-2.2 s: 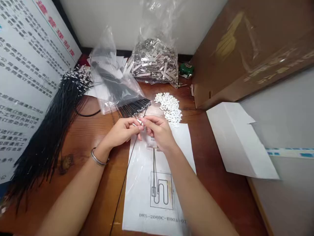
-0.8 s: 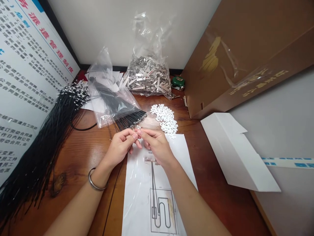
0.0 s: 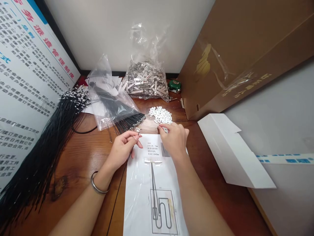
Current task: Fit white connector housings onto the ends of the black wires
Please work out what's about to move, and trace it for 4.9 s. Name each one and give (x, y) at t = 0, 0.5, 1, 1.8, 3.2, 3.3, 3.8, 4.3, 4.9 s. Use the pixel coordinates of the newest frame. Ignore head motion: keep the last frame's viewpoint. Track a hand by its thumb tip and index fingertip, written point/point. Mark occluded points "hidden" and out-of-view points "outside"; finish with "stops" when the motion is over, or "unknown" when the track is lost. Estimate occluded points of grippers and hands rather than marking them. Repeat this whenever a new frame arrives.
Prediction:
thin black wire: (119, 185) (118, 186) (117, 190) (120, 193) (121, 187) (121, 188) (120, 190) stops
small white connector housing: (158, 126) (164, 120) (141, 135) (140, 138) (142, 135) stops
right hand: (160, 127)/(158, 127) (165, 121)/(161, 122) (141, 133)/(141, 133) (140, 138)/(140, 136) (142, 136)/(141, 131) (143, 136)/(143, 129) (142, 136)/(140, 135) stops

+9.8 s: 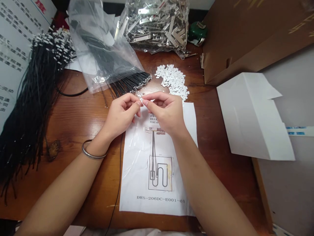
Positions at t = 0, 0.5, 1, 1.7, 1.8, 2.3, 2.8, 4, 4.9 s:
thin black wire: (120, 158) (116, 158) stops
left hand: (143, 103)/(140, 108) (143, 104)/(140, 109) (142, 105)/(140, 108) (144, 101)/(142, 104) (145, 100)/(142, 104) (148, 99)/(141, 102) (149, 99)/(141, 103) (145, 102)/(141, 105) (143, 99)/(141, 102)

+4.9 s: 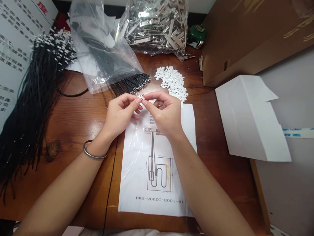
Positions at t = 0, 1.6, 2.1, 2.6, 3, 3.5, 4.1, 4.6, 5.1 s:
left hand: (142, 100)/(141, 103) (83, 92)/(82, 91) (107, 98)/(104, 104) (112, 106)/(109, 116) (122, 106)/(118, 118) (120, 110)/(116, 113) (121, 106)/(117, 100) (125, 110)/(120, 95) (128, 109)/(123, 93)

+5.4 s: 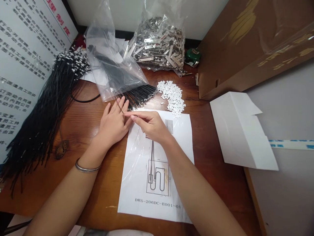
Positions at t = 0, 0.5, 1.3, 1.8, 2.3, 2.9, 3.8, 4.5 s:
thin black wire: (115, 97) (117, 103) (126, 157) (121, 141) (117, 161) (113, 165) (108, 165) (106, 161)
left hand: (133, 116)/(127, 101) (133, 110)/(125, 90) (144, 120)/(142, 129) (137, 131)/(140, 132) (142, 118)/(139, 119) (147, 127)/(148, 128) (148, 115)/(145, 126) (147, 116)/(145, 127)
right hand: (131, 116)/(123, 114) (164, 93)/(156, 94) (145, 100)/(143, 101) (150, 97)/(148, 100) (139, 109)/(138, 111) (143, 103)/(140, 105) (140, 108)/(140, 109) (142, 106)/(140, 108)

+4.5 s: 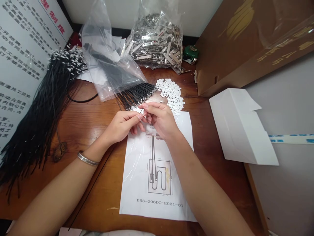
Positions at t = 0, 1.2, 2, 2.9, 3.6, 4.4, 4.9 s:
thin black wire: (106, 163) (107, 163) (113, 168) (110, 166) (110, 165) (108, 166) (107, 167)
small white connector housing: hidden hidden hidden hidden (160, 103) (138, 105) (139, 106)
left hand: (147, 115)/(144, 126) (144, 112)/(140, 119) (146, 115)/(141, 121) (144, 110)/(140, 115) (143, 110)/(140, 108) (142, 105)/(136, 109) (143, 108)/(140, 111)
right hand: (141, 104)/(139, 107) (139, 106)/(138, 108) (139, 105)/(140, 106) (154, 97)/(151, 100) (164, 104)/(160, 103) (140, 107)/(138, 108) (140, 108)/(137, 107)

